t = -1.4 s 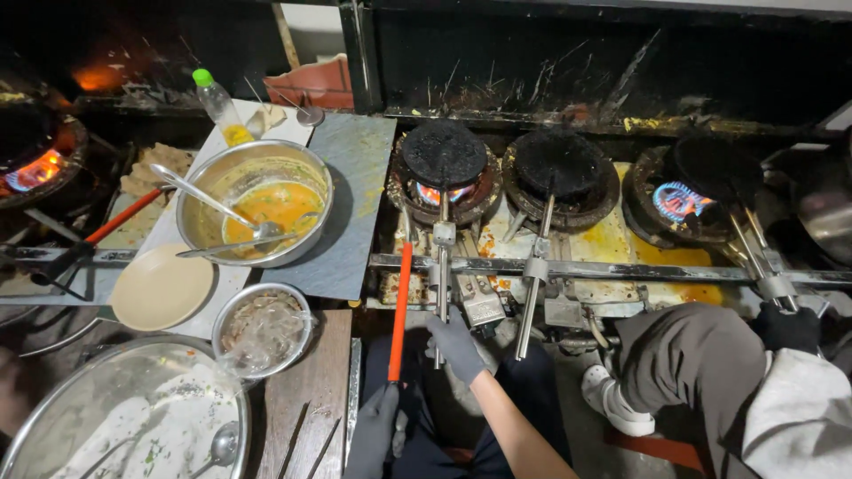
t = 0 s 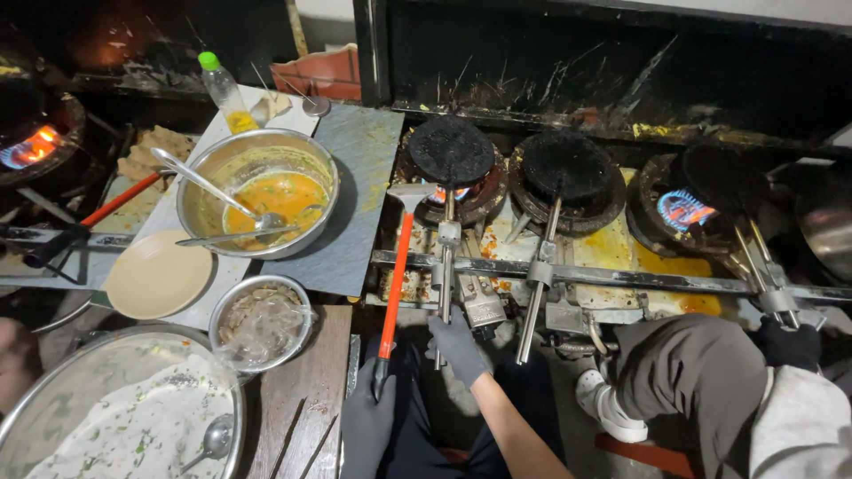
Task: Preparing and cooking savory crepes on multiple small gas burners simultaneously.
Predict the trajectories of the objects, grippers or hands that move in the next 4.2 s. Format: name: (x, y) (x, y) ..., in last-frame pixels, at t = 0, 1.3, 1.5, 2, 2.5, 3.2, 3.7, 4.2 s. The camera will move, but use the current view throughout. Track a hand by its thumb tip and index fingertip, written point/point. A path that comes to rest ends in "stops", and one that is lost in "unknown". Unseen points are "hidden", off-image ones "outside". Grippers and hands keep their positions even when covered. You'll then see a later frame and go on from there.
orange-handled spatula: (395, 286) (403, 277) (413, 272) (427, 258) (440, 192) (337, 250) stops
black crepe pan lid with metal handle: (450, 156) (450, 156) (450, 156) (447, 147) (448, 130) (522, 135) (497, 120) (503, 104)
metal tongs: (304, 443) (304, 443) (304, 443) (304, 443) (304, 443) (304, 443) (405, 339) (427, 200)
left hand: (390, 378)/(374, 358) (393, 360)/(381, 342) (402, 352)/(391, 336) (418, 334)/(407, 317) (438, 233)/(434, 235) outside (403, 363)/(399, 349) (424, 221)/(425, 241)
right hand: (430, 319)/(435, 316) (445, 336)/(440, 314) (424, 314)/(433, 312) (429, 283)/(429, 282) (443, 197)/(441, 210) (498, 101)/(498, 106) (464, 70)/(470, 107) (455, 41)/(458, 90)

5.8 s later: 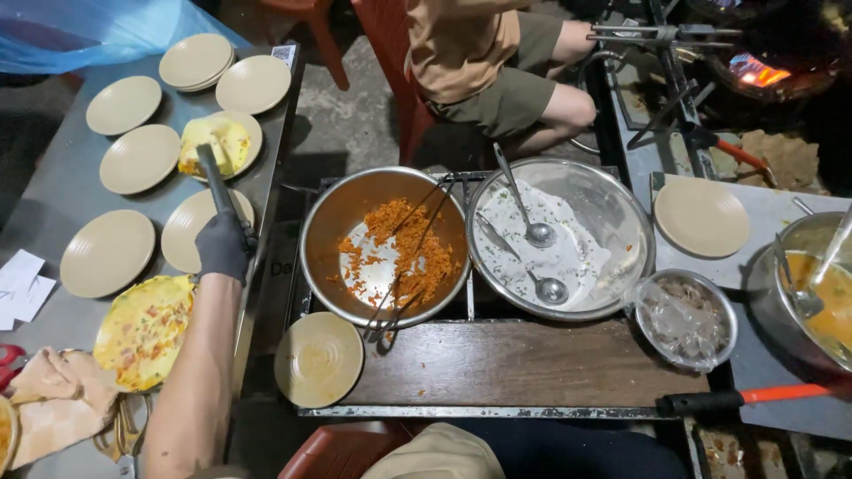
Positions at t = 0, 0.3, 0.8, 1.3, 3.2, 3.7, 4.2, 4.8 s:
metal tongs: (217, 189) (213, 182) (222, 175) (210, 187) (499, 366) (499, 366) (499, 366) hidden
yellow crepe: (214, 144) (211, 137) (214, 121) (216, 144) hidden hidden hidden hidden
metal batter ladle: (524, 267) (524, 267) (524, 267) (524, 267) (485, 266) (484, 267) (625, 307) outside
left hand: (226, 207)/(238, 214) (220, 194)/(232, 204) (227, 198)/(234, 206) (228, 222)/(209, 182) (462, 244)/(467, 253) (453, 242)/(465, 257) (620, 273)/(626, 293) outside

